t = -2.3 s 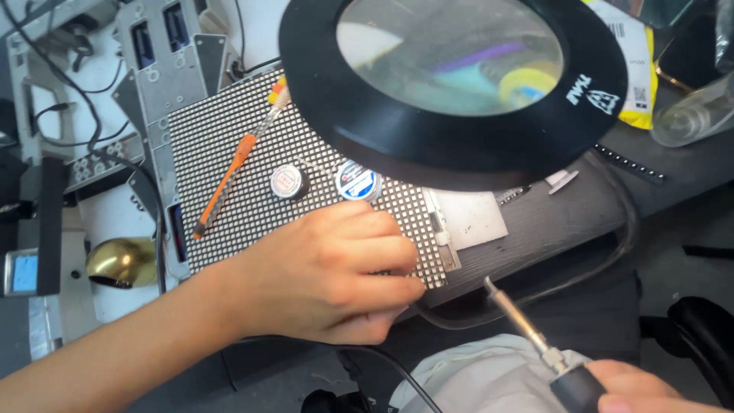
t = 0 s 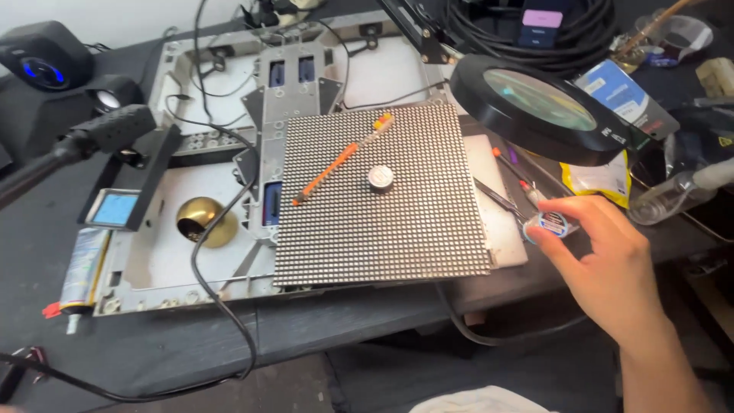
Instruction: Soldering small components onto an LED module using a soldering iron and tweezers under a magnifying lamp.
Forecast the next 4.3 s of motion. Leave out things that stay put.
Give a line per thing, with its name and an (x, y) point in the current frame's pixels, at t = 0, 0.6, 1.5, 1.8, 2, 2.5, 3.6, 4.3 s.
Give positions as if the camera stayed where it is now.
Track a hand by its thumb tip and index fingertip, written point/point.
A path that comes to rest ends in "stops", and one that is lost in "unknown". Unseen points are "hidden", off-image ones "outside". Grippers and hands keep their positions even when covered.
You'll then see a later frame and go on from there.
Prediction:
left hand: (73, 291)/(48, 274) (361, 277)/(335, 222) (364, 272)/(343, 238) (364, 273)/(346, 240) (366, 273)/(347, 239) (365, 273)/(347, 240) (396, 274)/(355, 192) (440, 260)/(435, 216)
right hand: (530, 229)/(538, 208) (464, 282)/(503, 211) (481, 255)/(507, 198) (480, 255)/(504, 199) (477, 254)/(502, 201) (475, 253)/(502, 201) (469, 254)/(482, 200) (482, 337)/(520, 316)

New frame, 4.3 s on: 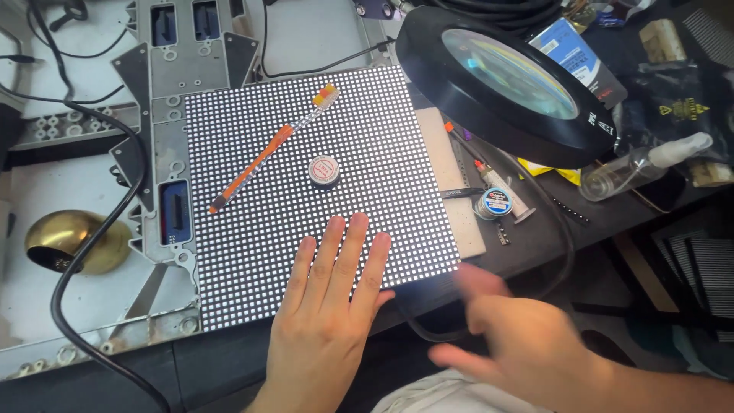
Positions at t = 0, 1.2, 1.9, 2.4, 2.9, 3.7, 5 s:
black tweezers: (461, 193) (461, 193) (461, 193) (461, 193) (461, 193) (451, 284) (410, 276)
left hand: (394, 287)/(386, 236) (390, 287)/(377, 239) (393, 283)/(382, 237) (407, 273)/(393, 227) (379, 300)/(367, 304) (506, 290)/(499, 224) (473, 244)/(458, 216)
right hand: (446, 361)/(486, 332) (435, 370)/(457, 292) (455, 378)/(459, 306) (502, 286)/(509, 267) (491, 198)/(491, 177) (532, 253)/(511, 233) (465, 269)/(472, 223)

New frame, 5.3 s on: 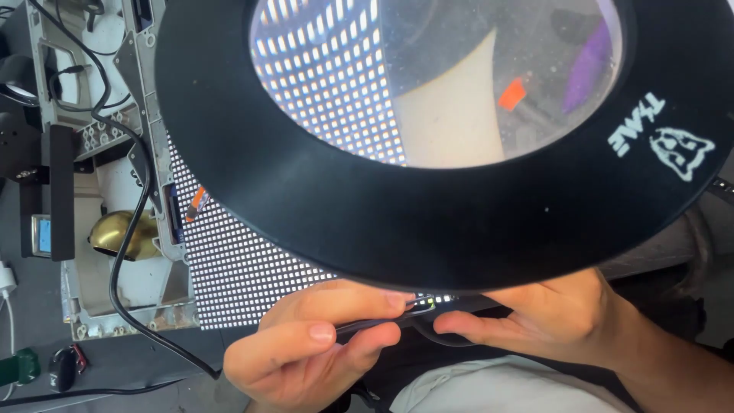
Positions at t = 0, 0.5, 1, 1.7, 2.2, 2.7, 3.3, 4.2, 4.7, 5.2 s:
black tweezers: (373, 322) (373, 321) (367, 320) (378, 325) (425, 292) hidden hidden hidden hidden hidden
left hand: (393, 336)/(325, 333) (391, 324)/(320, 325) (380, 336)/(309, 333) (375, 338)/(302, 333) (399, 347)/(360, 299) (350, 333)/(328, 317) (349, 331)/(319, 328) (358, 336)/(327, 349) (356, 334)/(319, 346) (356, 331)/(318, 344)
right hand: (442, 326)/(460, 264) (446, 336)/(452, 269) (449, 345)/(439, 292) (450, 360)/(429, 292) (424, 355)/(425, 301) (412, 346)/(423, 300) (404, 346)/(418, 306) (401, 344)/(414, 305) stops

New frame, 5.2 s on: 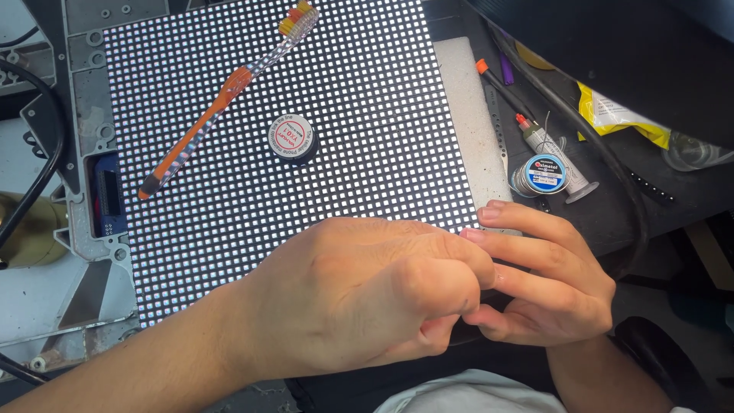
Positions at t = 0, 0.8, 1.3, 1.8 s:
black tweezers: hidden hidden (408, 165) (396, 186)
left hand: (451, 296)/(454, 296) (452, 295)/(457, 291) (479, 234)/outside (370, 214)/(381, 179)
right hand: (470, 315)/(491, 266) (473, 317)/(497, 268) (522, 336)/(532, 282) (635, 356)/(618, 290)

